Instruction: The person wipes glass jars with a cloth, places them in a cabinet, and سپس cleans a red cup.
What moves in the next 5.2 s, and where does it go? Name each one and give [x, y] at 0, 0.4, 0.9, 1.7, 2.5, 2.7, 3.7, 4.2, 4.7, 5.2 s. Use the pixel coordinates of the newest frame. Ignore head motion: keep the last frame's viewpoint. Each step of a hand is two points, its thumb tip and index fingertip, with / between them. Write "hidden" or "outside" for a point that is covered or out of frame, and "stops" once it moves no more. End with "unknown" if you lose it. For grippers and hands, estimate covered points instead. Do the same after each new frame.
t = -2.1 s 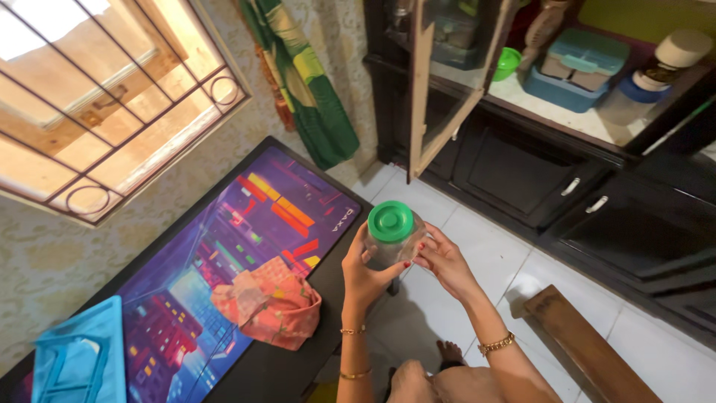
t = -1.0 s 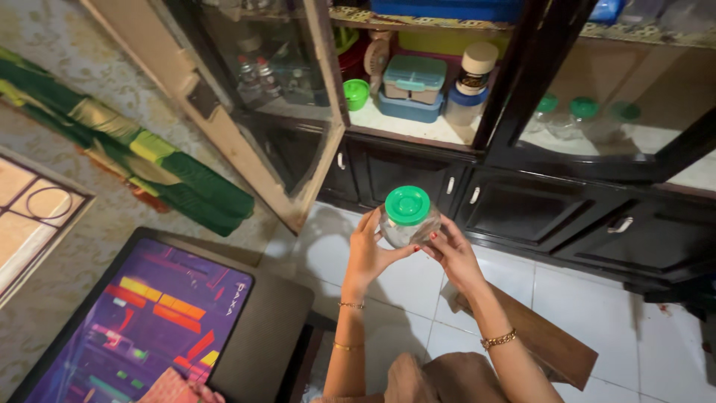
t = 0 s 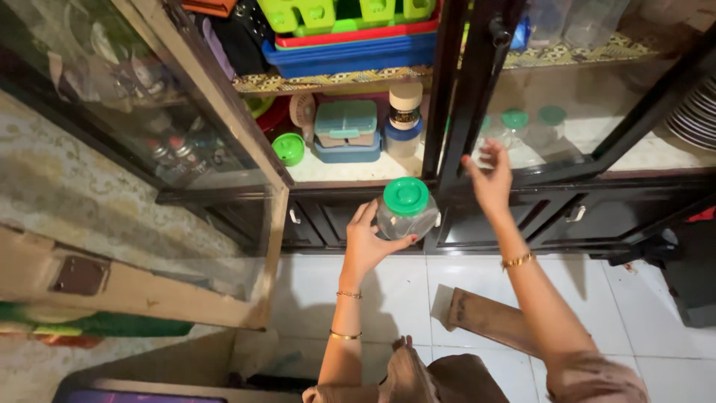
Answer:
glass jar with green lid: [406, 208] [390, 191] [394, 183] [431, 177] [481, 179] [490, 175] [465, 157] stops
glass jar with green lid: [511, 128] [511, 128] [511, 128] [511, 128] [511, 128] [511, 128] [509, 127] [493, 115] [474, 104] hidden
dark-framed glass cabinet door: [565, 78] [553, 70] [583, 76] [691, 205] [594, 164] stops
left hand: [414, 236]/[384, 196] [396, 217]/[366, 182] [398, 207]/[372, 174] [432, 199]/[410, 163] [484, 198]/[466, 163] [492, 192]/[474, 156] [465, 172]/[451, 143] [480, 164]/[461, 135] [475, 168]/[442, 142] [476, 169]/[444, 145]
right hand: [464, 159]/[484, 142] [447, 127]/[491, 108] [464, 156]/[509, 137] [705, 302]/outside [491, 205]/[495, 166] [499, 199]/[499, 166] [509, 149]/[526, 128] [494, 134]/[507, 112] [474, 108]/[488, 100] [480, 125]/[479, 113]

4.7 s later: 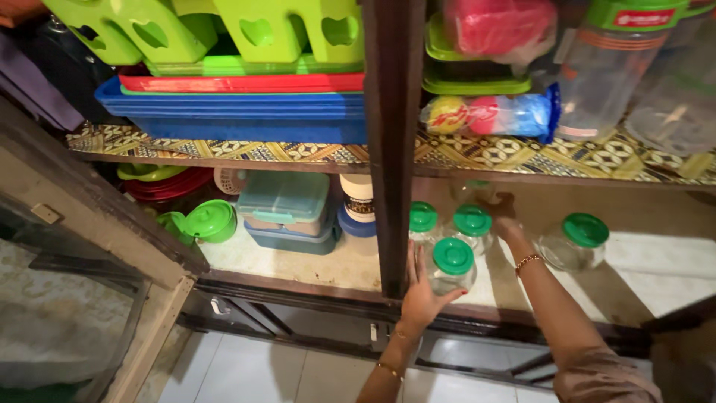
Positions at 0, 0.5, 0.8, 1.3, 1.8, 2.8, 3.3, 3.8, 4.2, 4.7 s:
glass jar with green lid: [452, 265] [451, 264] [451, 263] [449, 263] [451, 264] [469, 240] [470, 236] [467, 236] [468, 234] [476, 233]
glass jar with green lid: [422, 224] [422, 224] [422, 224] [422, 224] [422, 224] [421, 223] [419, 232] [417, 231] [415, 226] [433, 234]
glass jar with green lid: [471, 227] [469, 229] [464, 213] hidden hidden hidden hidden hidden hidden hidden
glass jar with green lid: [575, 242] [575, 242] [575, 242] [575, 242] [503, 226] [471, 199] stops
left hand: [464, 291]/[418, 244] [465, 293]/[422, 248] [465, 291]/[422, 246] [463, 292]/[421, 246] [464, 291]/[424, 250] [439, 254]/[400, 213] [437, 250]/[396, 228] [437, 251]/[395, 226] [428, 248]/[411, 221] [442, 247]/[427, 233]
right hand: [473, 195]/[494, 186] [479, 222]/[479, 203] [472, 239]/[483, 208] [481, 195]/[488, 180] [499, 247]/[511, 208] [471, 261]/[491, 227] [471, 257]/[491, 223] [468, 257]/[487, 221] [470, 257]/[487, 222] [479, 257]/[494, 223]

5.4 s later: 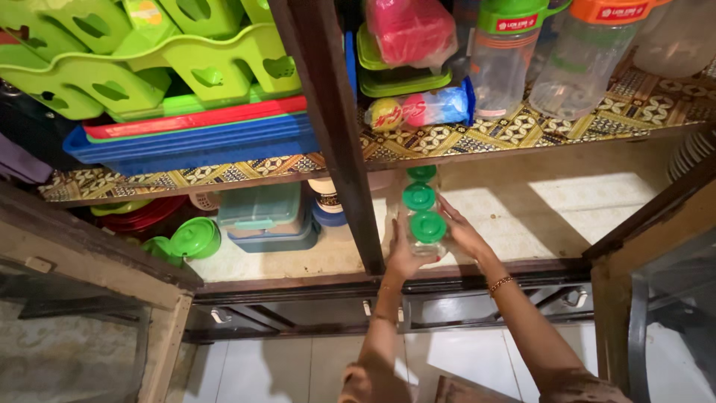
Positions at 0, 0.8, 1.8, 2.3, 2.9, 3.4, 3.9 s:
dark-framed glass cabinet door: [666, 302] [666, 302] [666, 302] [666, 302] [666, 302] [666, 302] [604, 126]
left hand: [438, 260]/[398, 210] [392, 199]/[394, 195] [405, 228]/[403, 221] [411, 284]/[412, 278] [377, 362]/[370, 342] outside outside/[441, 391]
right hand: [441, 212]/[438, 196] [463, 184]/[450, 177] [487, 217]/[470, 212] [459, 273]/[454, 265] [448, 356]/[438, 336] outside outside/[533, 377]

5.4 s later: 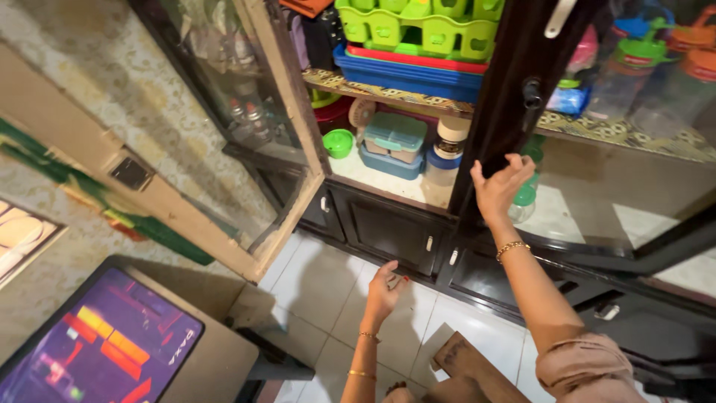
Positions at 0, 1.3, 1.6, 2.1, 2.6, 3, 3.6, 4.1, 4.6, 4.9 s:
left hand: [407, 280]/[395, 262] [312, 387]/[293, 384] outside outside outside outside outside outside outside outside

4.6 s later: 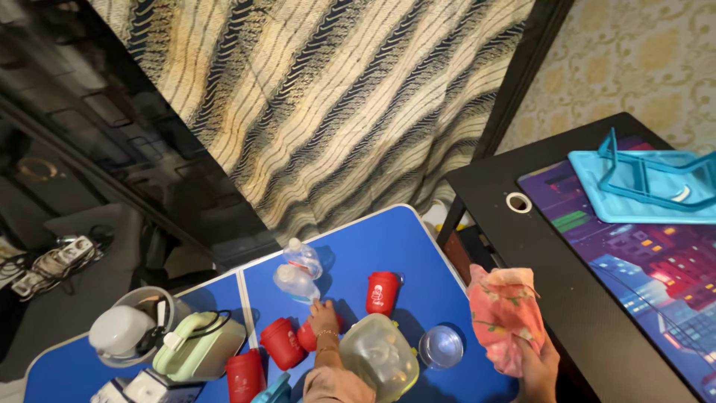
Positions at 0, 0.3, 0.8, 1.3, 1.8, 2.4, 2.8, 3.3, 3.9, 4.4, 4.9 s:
pink floral cloth: [506, 315] [513, 323] [455, 309] [444, 322] [458, 299] [467, 295] [488, 354] [438, 316] [438, 313] [520, 317] outside
red lidded cup: [315, 331] [329, 316] [368, 308] [385, 304] [435, 345] [450, 363] [445, 363] [442, 364] [439, 365] [492, 352] outside
left hand: [330, 307]/[328, 296] [336, 321]/[326, 297] [372, 317]/[331, 283] [397, 309]/[371, 296] [413, 335]/[416, 307] outside/[423, 319] outside/[430, 323] [466, 382]/[429, 326] outside/[448, 351] [514, 380]/[501, 314] outside
right hand: [518, 335]/[526, 317] [527, 341]/[534, 323] [476, 324]/[477, 295] [416, 386]/[439, 333] [467, 324]/[459, 299] [494, 334]/[475, 328] [492, 362]/[486, 319] outside/[459, 362] [451, 359]/[451, 308] [541, 401]/[551, 337] outside

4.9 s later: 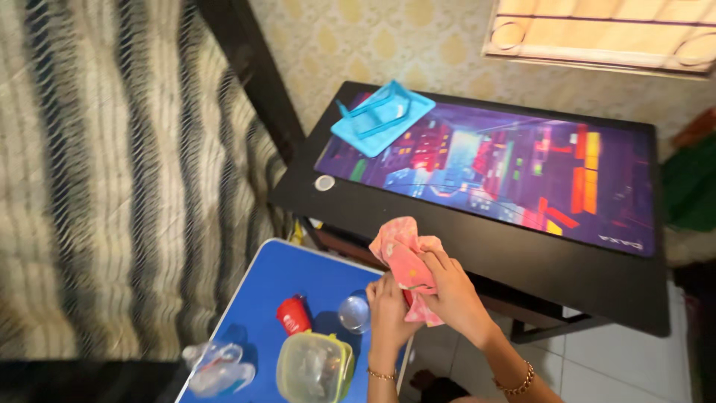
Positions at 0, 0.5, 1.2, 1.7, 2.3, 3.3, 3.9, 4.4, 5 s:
pink floral cloth: [409, 263] [479, 273] [607, 241] [630, 259] [604, 252] [608, 284] [621, 293] [622, 261] [630, 269]
red lidded cup: [407, 296] [494, 314] [595, 271] [560, 260] [557, 236] [541, 253] [571, 264] [576, 261] [576, 259]
left hand: [428, 309]/[406, 273] [509, 343]/[480, 274] [616, 297]/[576, 233] [582, 264]/[535, 235] [575, 256]/[533, 208] [569, 296]/[582, 256] [582, 289]/[554, 233] [590, 284]/[572, 232] [596, 268]/[563, 232]
right hand: [417, 293]/[417, 254] [494, 277]/[488, 264] [640, 269]/[634, 245] [644, 272]/[644, 262] [607, 265]/[618, 252] [606, 249]/[614, 239] [664, 278]/[645, 272] [596, 266]/[608, 245] [642, 281]/[635, 281]

